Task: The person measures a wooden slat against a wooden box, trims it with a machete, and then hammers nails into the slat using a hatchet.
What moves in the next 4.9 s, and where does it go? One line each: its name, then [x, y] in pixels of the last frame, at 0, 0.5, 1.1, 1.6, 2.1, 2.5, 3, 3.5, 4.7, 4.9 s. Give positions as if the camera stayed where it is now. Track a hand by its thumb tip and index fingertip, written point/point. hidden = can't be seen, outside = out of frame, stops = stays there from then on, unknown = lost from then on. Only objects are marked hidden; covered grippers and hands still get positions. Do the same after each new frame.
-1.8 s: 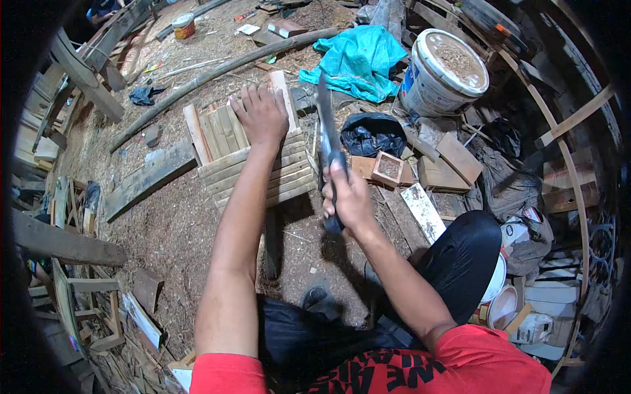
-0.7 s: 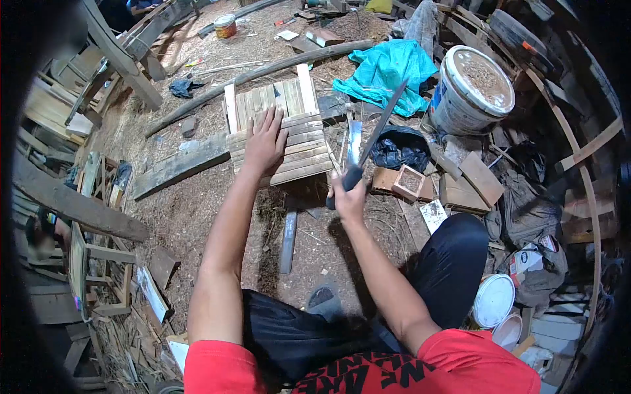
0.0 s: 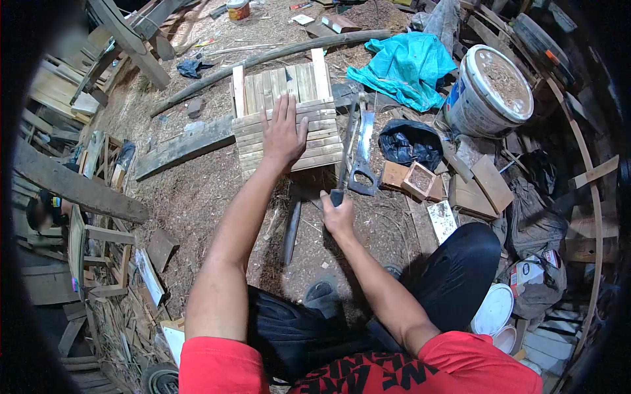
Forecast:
slatted wooden box: [287, 120] [287, 120] [287, 120] [287, 120] [287, 129] [286, 124] [284, 125] [237, 153] [222, 165] [222, 165]
machete with black handle: [345, 158] [363, 139] [350, 105] [338, 70] [328, 53] [327, 68] [326, 83] [263, 91] [365, 140] [364, 132]
right hand: [323, 191]/[328, 206] [327, 187]/[330, 202] [347, 137]/[355, 136] [357, 106]/[368, 104] [323, 88]/[345, 85] [322, 96]/[339, 100] [318, 118]/[332, 121] [260, 123]/[275, 124] [372, 166]/[383, 162] [369, 160]/[379, 151]

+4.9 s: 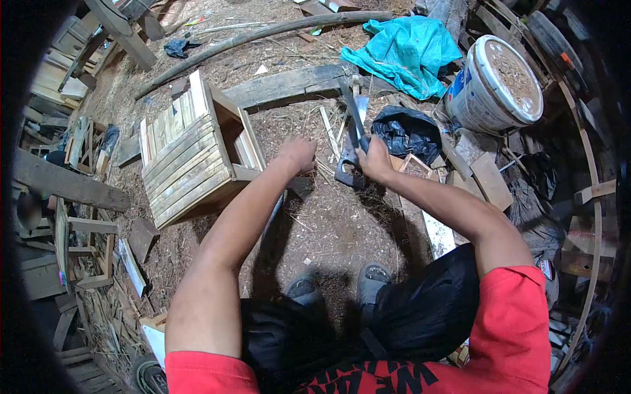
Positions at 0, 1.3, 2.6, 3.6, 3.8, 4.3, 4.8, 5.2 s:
slatted wooden box: [195, 153] [195, 153] [193, 162] [148, 196] stops
left hand: [310, 162]/[311, 148] [304, 156]/[297, 149] [147, 175]/[152, 190] [48, 153]/[50, 150] unknown
right hand: [359, 150]/[371, 140] [357, 179]/[365, 174] [183, 145]/[209, 132] [73, 77]/[87, 79] unknown

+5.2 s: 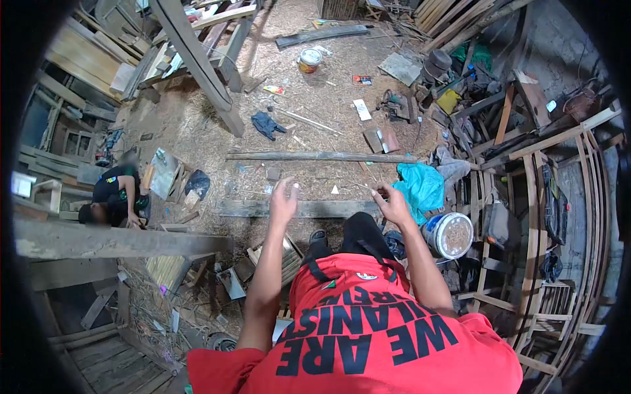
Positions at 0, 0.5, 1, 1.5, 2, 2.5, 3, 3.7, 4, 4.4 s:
pale wooden slat: [327, 82] [327, 82] [327, 82] [327, 82] [327, 82] [324, 82] [333, 84] [373, 2] [398, 5] [432, 21]
left hand: [295, 185]/[293, 179] [319, 158]/[317, 155] [331, 83]/[327, 86] [331, 51]/[328, 52] [320, 50]/[317, 51] [323, 82]/[324, 75] [328, 79]/[328, 78] outside outside outside
right hand: [374, 192]/[376, 189] [374, 143]/[375, 144] [371, 86]/[372, 87] [363, 54]/[363, 56] [349, 46]/[350, 45] [334, 83]/[333, 81] [342, 75]/[341, 77] outside/[396, 0] [420, 5]/[419, 8] [450, 26]/[452, 31]

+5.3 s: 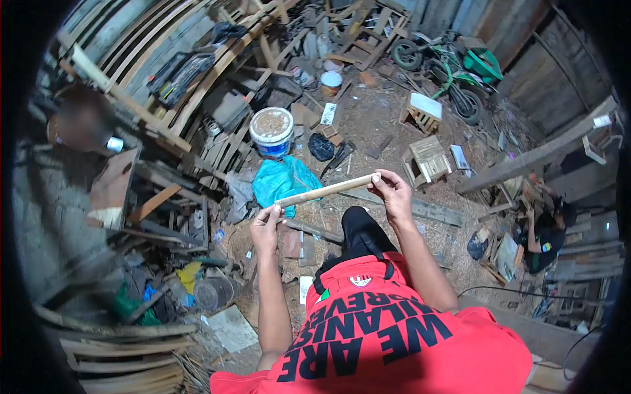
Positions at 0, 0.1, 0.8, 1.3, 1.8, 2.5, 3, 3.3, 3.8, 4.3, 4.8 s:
pale wooden slat: [326, 190] [334, 185] [400, 88] [431, 70] [441, 54] [447, 64] [433, 64] [420, 82] [406, 132] [424, 149] [427, 158]
left hand: [275, 207]/[278, 206] [283, 195]/[287, 195] [368, 73]/[368, 75] [408, 46]/[409, 51] [432, 31]/[430, 33] [446, 43]/[446, 45] [445, 51]/[446, 54] [435, 70]/[434, 73] [417, 119]/[419, 121] [432, 128]/[436, 133] [438, 145]/[440, 144]
right hand: [377, 176]/[375, 171] [386, 172]/[385, 169] [435, 87]/[436, 85] [462, 76]/[461, 78] [455, 59]/[455, 63] [453, 59]/[455, 65] [428, 57]/[424, 58] [417, 81]/[414, 81] [404, 132]/[402, 132] [413, 149]/[413, 150] [416, 153]/[415, 154]

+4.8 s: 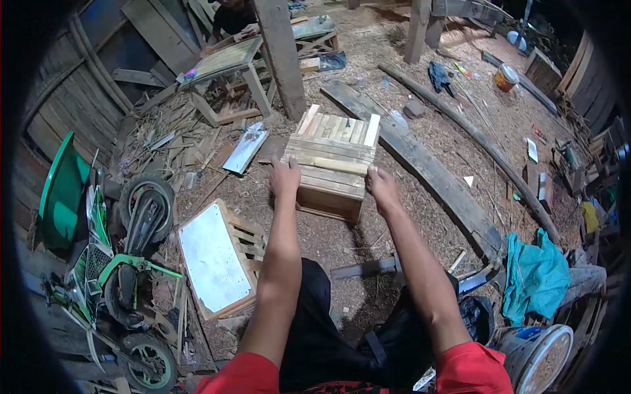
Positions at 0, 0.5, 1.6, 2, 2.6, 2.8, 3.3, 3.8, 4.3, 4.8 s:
slatted wooden box: [332, 163] [343, 168] [374, 188] stops
pale wooden slat: [330, 164] [345, 163] [374, 160] [380, 161] stops
left hand: [288, 156]/[279, 161] [300, 156]/[292, 169] [319, 152]/[319, 152] [328, 157]/[333, 157] [332, 156]/[336, 159] [323, 152]/[333, 157] [318, 153]/[333, 159] [321, 153]/[330, 158] [320, 152]/[334, 158] [323, 153]/[334, 155]
right hand: [372, 167]/[365, 172] [388, 159]/[380, 161] [423, 157]/[413, 164] [421, 162]/[420, 166] [430, 170]/[427, 164] [428, 174]/[424, 168] [425, 173]/[424, 172] [430, 170]/[423, 171] [424, 170]/[426, 172] [421, 171]/[425, 166]

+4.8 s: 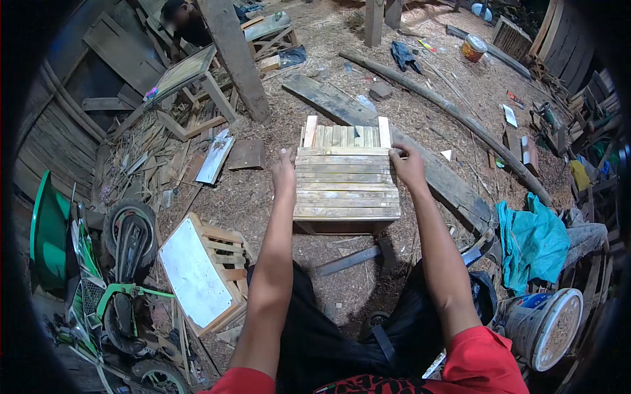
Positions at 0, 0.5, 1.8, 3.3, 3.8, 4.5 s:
left hand: [282, 149]/[296, 149] [288, 149]/[295, 148] [289, 152]/[293, 147] [301, 153]/[293, 146] [312, 154]/[302, 152] [309, 154]/[296, 147]

